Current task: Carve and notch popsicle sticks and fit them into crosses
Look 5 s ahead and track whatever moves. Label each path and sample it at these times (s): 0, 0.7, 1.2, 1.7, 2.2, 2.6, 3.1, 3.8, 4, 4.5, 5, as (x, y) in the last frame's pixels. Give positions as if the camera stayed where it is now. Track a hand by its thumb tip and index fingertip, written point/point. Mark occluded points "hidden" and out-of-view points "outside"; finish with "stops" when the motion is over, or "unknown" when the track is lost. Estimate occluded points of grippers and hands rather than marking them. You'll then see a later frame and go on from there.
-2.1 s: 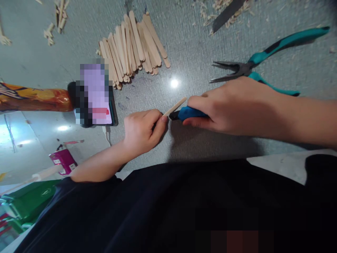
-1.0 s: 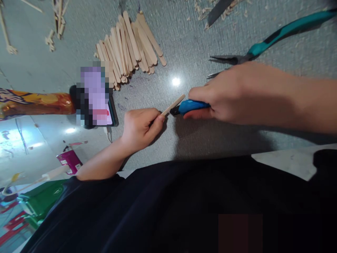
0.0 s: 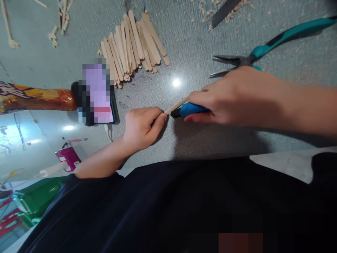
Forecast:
wooden popsicle stick: (175, 107) (176, 106) (174, 104) (174, 105) (175, 105) (174, 105) (173, 106) (174, 107) (175, 114) (164, 102) (155, 88)
blue utility knife: (194, 109) (193, 109) (194, 108) (194, 108) (195, 108) (196, 107) (194, 107) (210, 85) (206, 96) (202, 115) (200, 98)
left hand: (165, 115)/(158, 127) (165, 115)/(157, 127) (164, 116)/(154, 127) (165, 116)/(154, 128) (165, 116)/(154, 128) (165, 116)/(153, 128) (164, 116)/(153, 128) (162, 113)/(151, 126) (163, 120)/(155, 129) (179, 113)/(178, 109) (167, 98)/(162, 98)
right hand: (188, 117)/(199, 103) (187, 117)/(199, 103) (186, 116)/(199, 102) (186, 117)/(204, 106) (186, 118)/(212, 105) (187, 117)/(212, 104) (188, 116)/(210, 107) (184, 107)/(197, 97) (182, 119)/(200, 119) (160, 138)/(192, 131) (190, 77)/(188, 95)

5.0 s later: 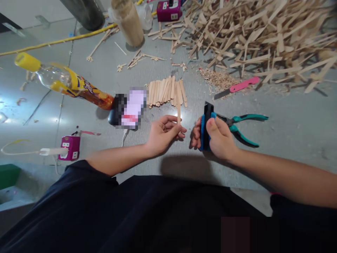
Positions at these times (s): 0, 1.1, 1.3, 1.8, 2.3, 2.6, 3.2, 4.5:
wooden popsicle stick: (179, 116) (184, 120) (183, 121) (184, 121) stops
blue utility knife: (206, 129) (201, 138) (201, 138) (197, 136) (200, 145) (202, 146) (207, 145) (204, 145)
left hand: (187, 123)/(179, 123) (185, 129)/(180, 131) stops
right hand: (205, 118)/(198, 126) (186, 130)/(185, 134) (186, 128)/(186, 135) (187, 131)/(191, 136) (186, 131)/(190, 137) (184, 132)/(191, 135) (182, 127)/(193, 135) (186, 131)/(194, 136)

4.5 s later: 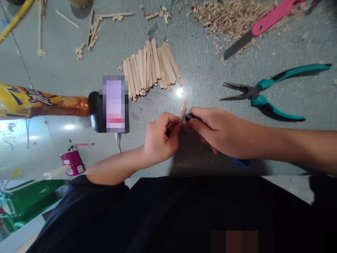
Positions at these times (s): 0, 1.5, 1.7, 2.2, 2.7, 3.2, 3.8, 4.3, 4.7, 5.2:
blue utility knife: (215, 138) (213, 136) (213, 126) (208, 130) (209, 133) (210, 137) (214, 136) (217, 143) (222, 143) (216, 139)
left hand: (184, 123)/(180, 127) (188, 121)/(177, 126) (188, 119)/(175, 124) (188, 118)/(175, 124) (183, 119)/(179, 118) (196, 127)/(181, 135) (193, 124)/(179, 139) (192, 124)/(181, 134) (190, 126)/(184, 133) (193, 134)/(186, 138)
right hand: (187, 122)/(200, 128) (184, 120)/(199, 131) (187, 105)/(193, 118) (184, 107)/(192, 118) (186, 116)/(185, 122) (185, 120)/(190, 126) (186, 120)/(188, 124) (189, 121)/(197, 129) (189, 122)/(198, 131) (186, 125)/(194, 134)

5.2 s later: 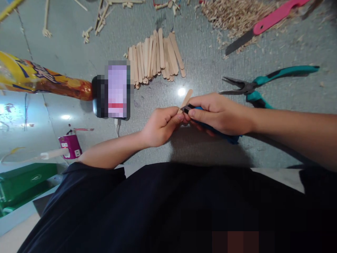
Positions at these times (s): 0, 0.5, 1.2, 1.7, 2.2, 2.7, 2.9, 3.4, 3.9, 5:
blue utility knife: (211, 128) (213, 127) (212, 122) (210, 122) (211, 125) (211, 126) (212, 127) (214, 134) (219, 132) (208, 129)
left hand: (190, 121)/(183, 126) (189, 116)/(184, 126) (187, 114)/(185, 122) (188, 114)/(185, 123) (188, 113)/(185, 120) (188, 114)/(183, 122) (189, 115)/(184, 121) (187, 114)/(182, 124) (186, 114)/(180, 123) (186, 114)/(178, 116)
right hand: (184, 115)/(191, 122) (187, 115)/(191, 121) (181, 108)/(191, 116) (182, 107)/(190, 114) (181, 111)/(193, 117) (182, 112)/(194, 118) (183, 112)/(194, 118) (188, 113)/(198, 119) (180, 112)/(196, 119) (183, 112)/(191, 117)

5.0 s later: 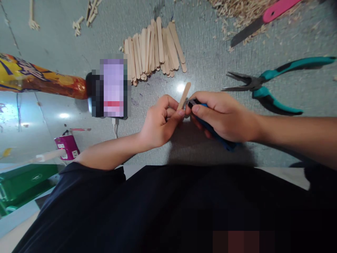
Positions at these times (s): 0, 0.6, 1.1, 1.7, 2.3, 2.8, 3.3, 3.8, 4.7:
wooden popsicle stick: (184, 98) (181, 95) (181, 100) (182, 102) (181, 103) (182, 105) (182, 106) (182, 104) (181, 99)
blue utility knife: (211, 128) (209, 125) (210, 126) (211, 127) (212, 128) (213, 130) (216, 129) (219, 128) (217, 125)
left hand: (188, 112)/(179, 114) (191, 110)/(183, 108) (191, 120)/(183, 85) (191, 117)/(185, 88) (186, 116)/(183, 89) (189, 117)/(188, 89) (189, 116)/(187, 90) (188, 119)/(185, 89) (188, 116)/(183, 80)
right hand: (184, 110)/(193, 115) (186, 110)/(192, 114) (188, 109)/(188, 108) (188, 114)/(191, 116) (190, 110)/(193, 116) (190, 113)/(196, 116) unknown

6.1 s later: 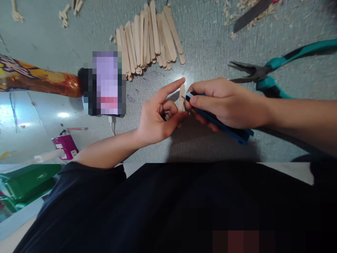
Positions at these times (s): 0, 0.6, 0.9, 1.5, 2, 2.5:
left hand: (186, 115)/(181, 79) (188, 114)/(184, 81) (188, 115)/(186, 83) (191, 118)/(190, 79) (188, 118)/(185, 79) (187, 114)/(179, 75)
right hand: (178, 104)/(193, 112) (182, 111)/(195, 115) (180, 116)/(196, 118) (184, 112)/(196, 120) (181, 114)/(195, 118) (187, 108)/(197, 116)

